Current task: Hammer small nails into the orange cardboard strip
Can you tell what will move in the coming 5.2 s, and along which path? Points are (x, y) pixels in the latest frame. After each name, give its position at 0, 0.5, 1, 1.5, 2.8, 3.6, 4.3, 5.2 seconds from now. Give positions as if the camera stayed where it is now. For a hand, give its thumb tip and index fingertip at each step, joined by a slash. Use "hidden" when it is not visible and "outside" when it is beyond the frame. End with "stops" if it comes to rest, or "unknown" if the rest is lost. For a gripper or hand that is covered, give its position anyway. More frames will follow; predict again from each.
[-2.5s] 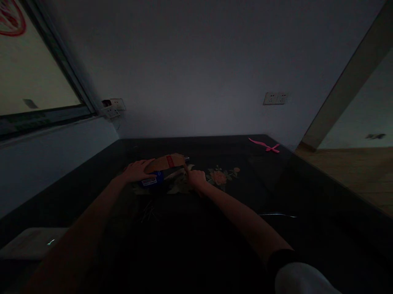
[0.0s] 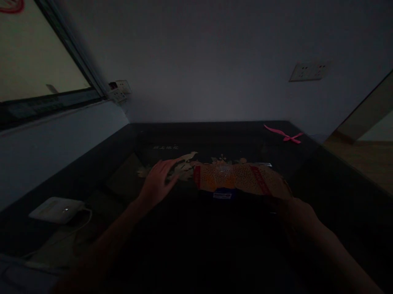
wooden-handled hammer: (284, 211) (285, 210) (284, 214) (283, 214) (285, 214) (285, 214) (284, 211) (289, 192)
small metal nail: hidden hidden hidden hidden hidden (198, 205) (182, 160) (214, 166)
left hand: (178, 178)/(179, 162) (161, 205)/(167, 189) (205, 241)/(222, 220) (210, 240)/(229, 224) (192, 208)/(194, 208) (198, 197)/(195, 195) (182, 162)/(180, 160) (213, 167)/(214, 165)
right hand: (270, 202)/(268, 201) (269, 202)/(269, 200) (268, 202)/(268, 201) (268, 202)/(269, 200) (268, 202)/(270, 201) (268, 202)/(269, 201) (273, 201)/(275, 199) (291, 196)/(282, 185)

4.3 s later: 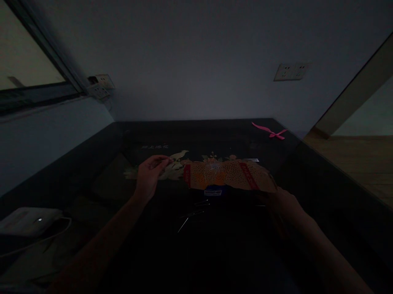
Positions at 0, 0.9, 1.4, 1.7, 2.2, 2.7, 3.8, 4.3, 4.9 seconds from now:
wooden-handled hammer: (271, 203) (274, 185) (285, 166) (274, 167) (239, 175) (242, 173) (242, 177) (240, 179) (240, 179)
small metal nail: (171, 159) (204, 164) (204, 163) hidden hidden hidden hidden hidden hidden
left hand: (171, 161)/(169, 159) (203, 164)/(204, 163) (203, 165)/(204, 164) stops
right hand: (261, 194)/(263, 193) (276, 189)/(268, 178) (280, 173)/(276, 169) (264, 174)/(258, 168) (234, 185)/(224, 177) (234, 184)/(228, 179) (235, 186)/(226, 176) (235, 190)/(228, 183) (234, 187)/(226, 183)

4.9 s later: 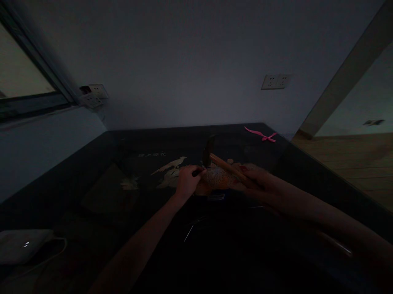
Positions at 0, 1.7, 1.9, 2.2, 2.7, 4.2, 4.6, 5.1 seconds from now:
wooden-handled hammer: (246, 180) (246, 181) (246, 180) (247, 179) (245, 183) (265, 185) (254, 193) (253, 193)

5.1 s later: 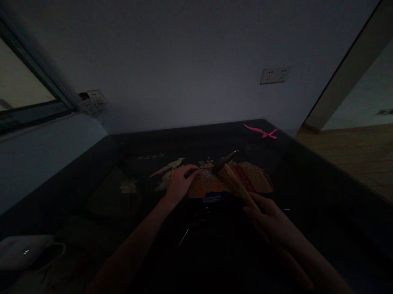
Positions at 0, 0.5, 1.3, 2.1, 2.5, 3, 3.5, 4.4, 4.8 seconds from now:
wooden-handled hammer: (247, 196) (248, 196) (247, 196) (242, 184) (234, 181) (235, 187) (249, 188) (265, 190) (264, 193)
left hand: (197, 172)/(199, 172) (197, 171)/(199, 170) (198, 173)/(199, 173) (198, 173)/(199, 173) (197, 173)/(199, 173) (198, 174)/(199, 174) (198, 173)/(198, 174) (190, 183)/(189, 180) (179, 245)/(179, 245)
right hand: (243, 206)/(238, 197) (243, 207)/(237, 197) (242, 207)/(237, 197) (236, 198)/(228, 189) (230, 196)/(223, 192) (234, 202)/(228, 199) (245, 203)/(239, 193) (259, 208)/(253, 193) (260, 210)/(254, 195)

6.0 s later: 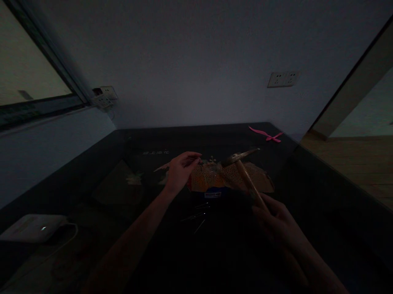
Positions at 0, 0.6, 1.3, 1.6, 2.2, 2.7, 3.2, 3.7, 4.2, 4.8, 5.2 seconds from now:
wooden-handled hammer: (255, 194) (254, 191) (252, 176) (238, 184) (238, 184) (239, 185) (243, 182) (239, 183) (236, 187) (239, 186) (250, 190)
small metal nail: (202, 158) (207, 164) hidden hidden hidden hidden hidden hidden hidden hidden hidden
left hand: (198, 161)/(200, 157) (204, 165)/(206, 162) (205, 169)/(206, 168) stops
right hand: (251, 206)/(245, 192) (248, 202)/(244, 192) (246, 191)/(237, 175) (237, 195)/(231, 192) (238, 196)/(230, 192) (238, 198)/(230, 193) (238, 194)/(229, 188) (237, 197)/(232, 194) (236, 199)/(233, 197) (237, 200)/(229, 195) (244, 204)/(238, 190)

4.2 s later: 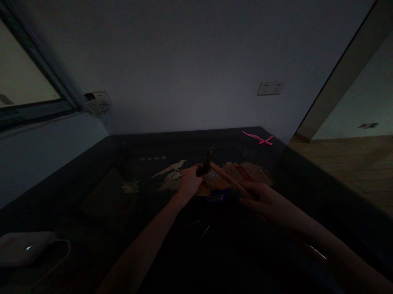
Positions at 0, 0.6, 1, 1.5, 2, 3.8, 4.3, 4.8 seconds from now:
wooden-handled hammer: (241, 189) (243, 187) (254, 191) (266, 193) (258, 198) (251, 198) (257, 182) (251, 182)
small metal nail: (205, 231) (205, 231) (205, 231) (205, 231) (206, 226) (211, 170) (211, 171) hidden
left hand: (205, 174)/(205, 170) (205, 174)/(206, 171) (207, 175)/(208, 170) (202, 180)/(203, 175) (204, 230)/(205, 229) (209, 172)/(211, 171) stops
right hand: (242, 200)/(238, 199) (243, 201)/(235, 197) (250, 204)/(242, 192) (260, 206)/(252, 194) (254, 212)/(246, 197) (249, 210)/(242, 198) (251, 195)/(243, 180) (247, 195)/(236, 184)

